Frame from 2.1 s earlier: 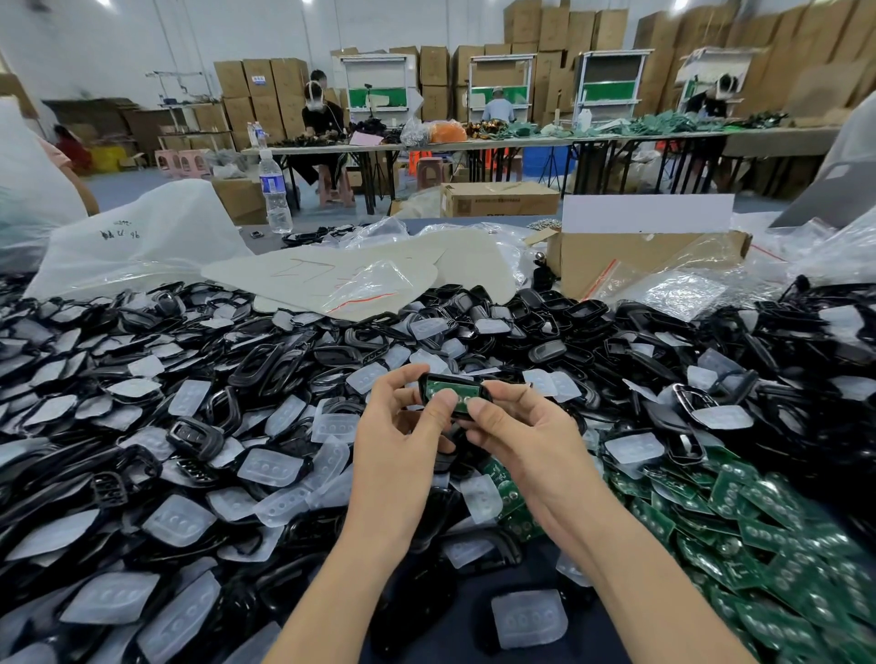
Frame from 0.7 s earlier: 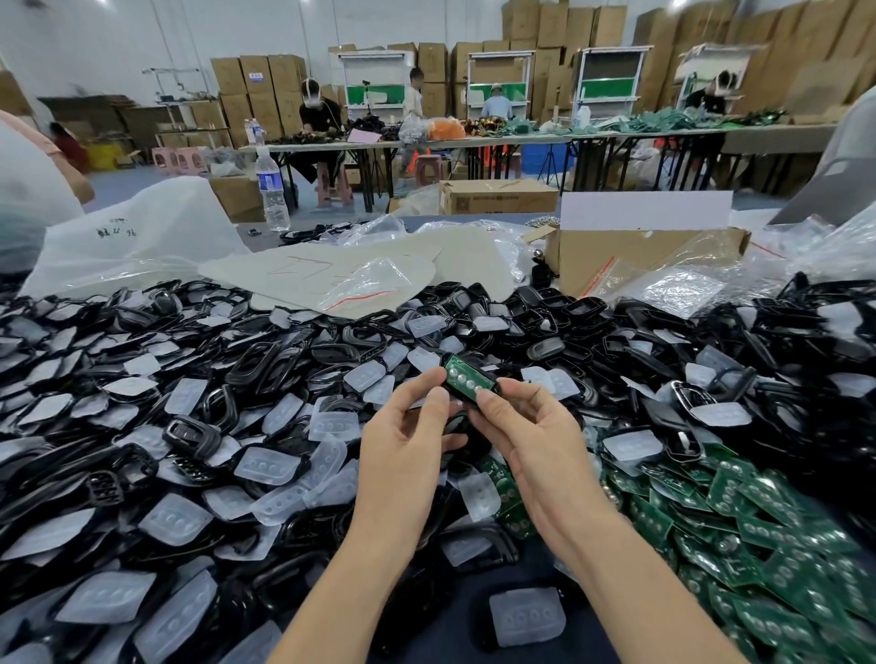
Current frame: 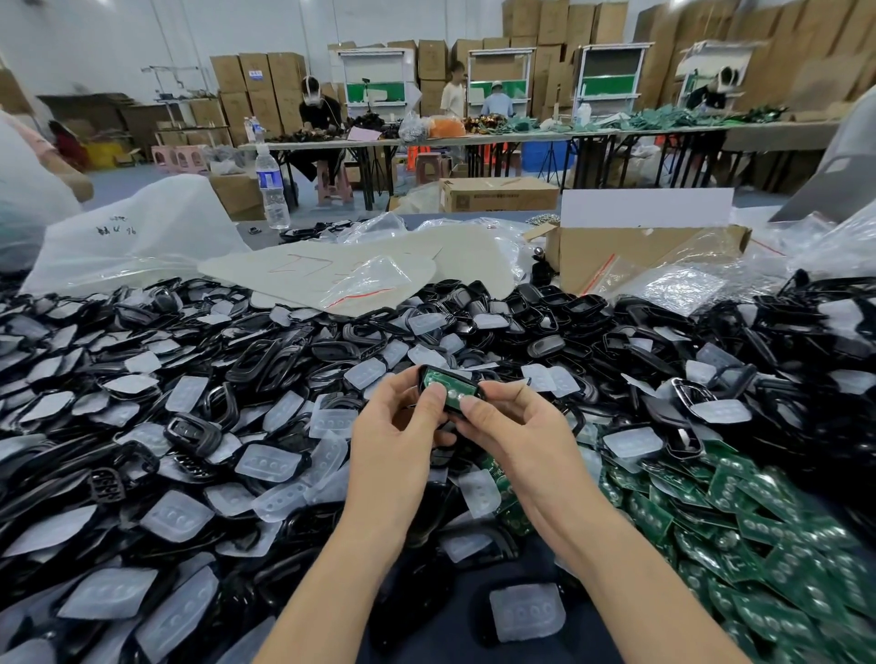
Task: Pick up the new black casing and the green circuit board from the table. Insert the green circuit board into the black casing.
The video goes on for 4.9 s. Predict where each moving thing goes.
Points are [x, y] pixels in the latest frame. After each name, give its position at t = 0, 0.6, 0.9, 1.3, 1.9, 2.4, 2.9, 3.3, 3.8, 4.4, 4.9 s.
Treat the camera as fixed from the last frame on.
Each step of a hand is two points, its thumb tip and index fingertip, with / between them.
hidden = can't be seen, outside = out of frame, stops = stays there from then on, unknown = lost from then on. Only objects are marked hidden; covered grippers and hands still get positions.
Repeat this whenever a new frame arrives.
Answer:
green circuit board: [449, 390] [449, 392] [451, 391] [462, 397] [605, 375] [627, 434] [561, 474] [551, 488] [555, 491] [559, 492] [548, 500]
black key fob casing: [450, 387] [449, 389] [451, 388] [462, 394] [599, 393] [622, 451] [557, 481] [547, 495] [561, 492] [559, 494] [548, 502]
black casing half with translucent button pad: [524, 612] [524, 612] [524, 612] [524, 612] [527, 616] [539, 632] [516, 497] [511, 493] [499, 477] [478, 499] [460, 477]
left hand: [435, 384]/[430, 368] [438, 385]/[435, 375] [440, 384]/[439, 376] [447, 384]/[453, 379] [539, 573]/[527, 547] [541, 597]/[535, 586] [502, 473]/[494, 477] [503, 466]/[494, 466] [494, 451]/[488, 454] [487, 479]/[494, 466] [469, 465]/[473, 441]
right hand: [462, 399]/[472, 387] [464, 400]/[472, 387] [466, 398]/[469, 383] [461, 401]/[464, 387] [592, 375]/[592, 369] [614, 437]/[612, 402] [539, 470]/[546, 434] [527, 481]/[531, 443] [535, 494]/[529, 482] [539, 483]/[519, 477] [530, 493]/[511, 477]

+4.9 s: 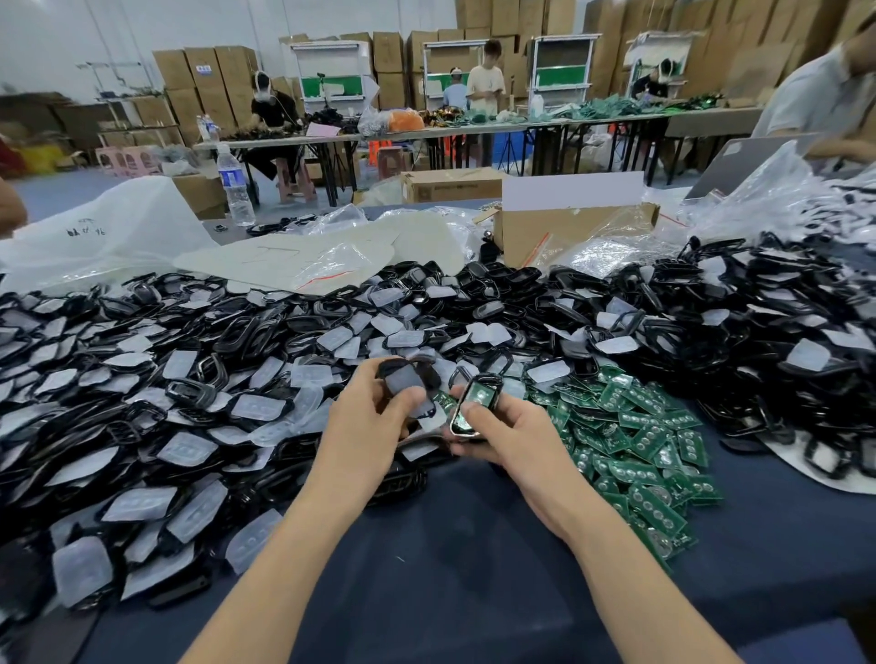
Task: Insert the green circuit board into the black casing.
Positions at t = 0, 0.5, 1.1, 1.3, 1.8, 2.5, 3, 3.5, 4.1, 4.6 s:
black casing half with translucent button pad: [407, 387] [443, 398] [448, 400] [449, 400] [459, 399] [461, 395] [461, 400] [459, 400] [485, 392] [482, 394]
left hand: [416, 386]/[417, 366] [447, 395]/[445, 360] [452, 399]/[452, 370] [453, 396]/[452, 363] [444, 410]/[460, 364] [460, 416]/[465, 373] [459, 426]/[466, 379] [458, 425]/[468, 379] [475, 418]/[477, 396] [462, 407]/[469, 399]
right hand: [462, 401]/[448, 392] [456, 409]/[444, 410] [461, 413]/[446, 409] [458, 410]/[445, 413] [456, 410]/[444, 404] [462, 394]/[443, 379] [463, 410]/[451, 393] [460, 413]/[449, 389] [479, 389]/[477, 383] [486, 388]/[468, 384]

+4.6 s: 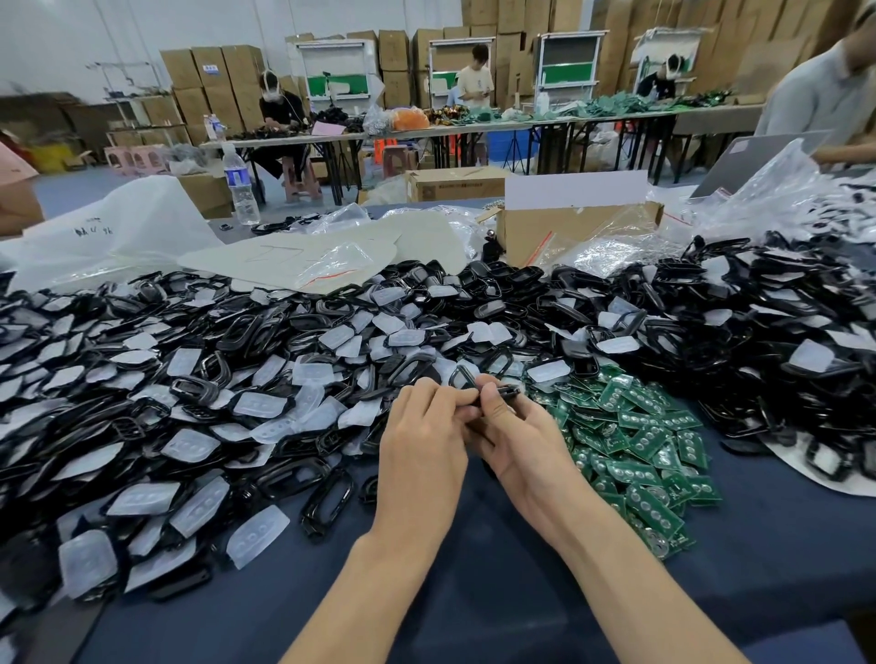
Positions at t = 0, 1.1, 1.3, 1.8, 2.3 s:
black key fob casing: [482, 397] [470, 389] [477, 387] [596, 335] [715, 323]
black casing half with translucent button pad: [479, 393] [469, 387] [476, 384] [595, 332] [713, 322]
left hand: [460, 406]/[467, 397] [469, 392]/[487, 368] [467, 392]/[495, 366] [594, 323]/[630, 305] [711, 300]/[722, 292]
right hand: [484, 387]/[467, 383] [496, 378]/[453, 371] [504, 375]/[460, 364] [613, 343]/[585, 325] [732, 335]/[717, 328]

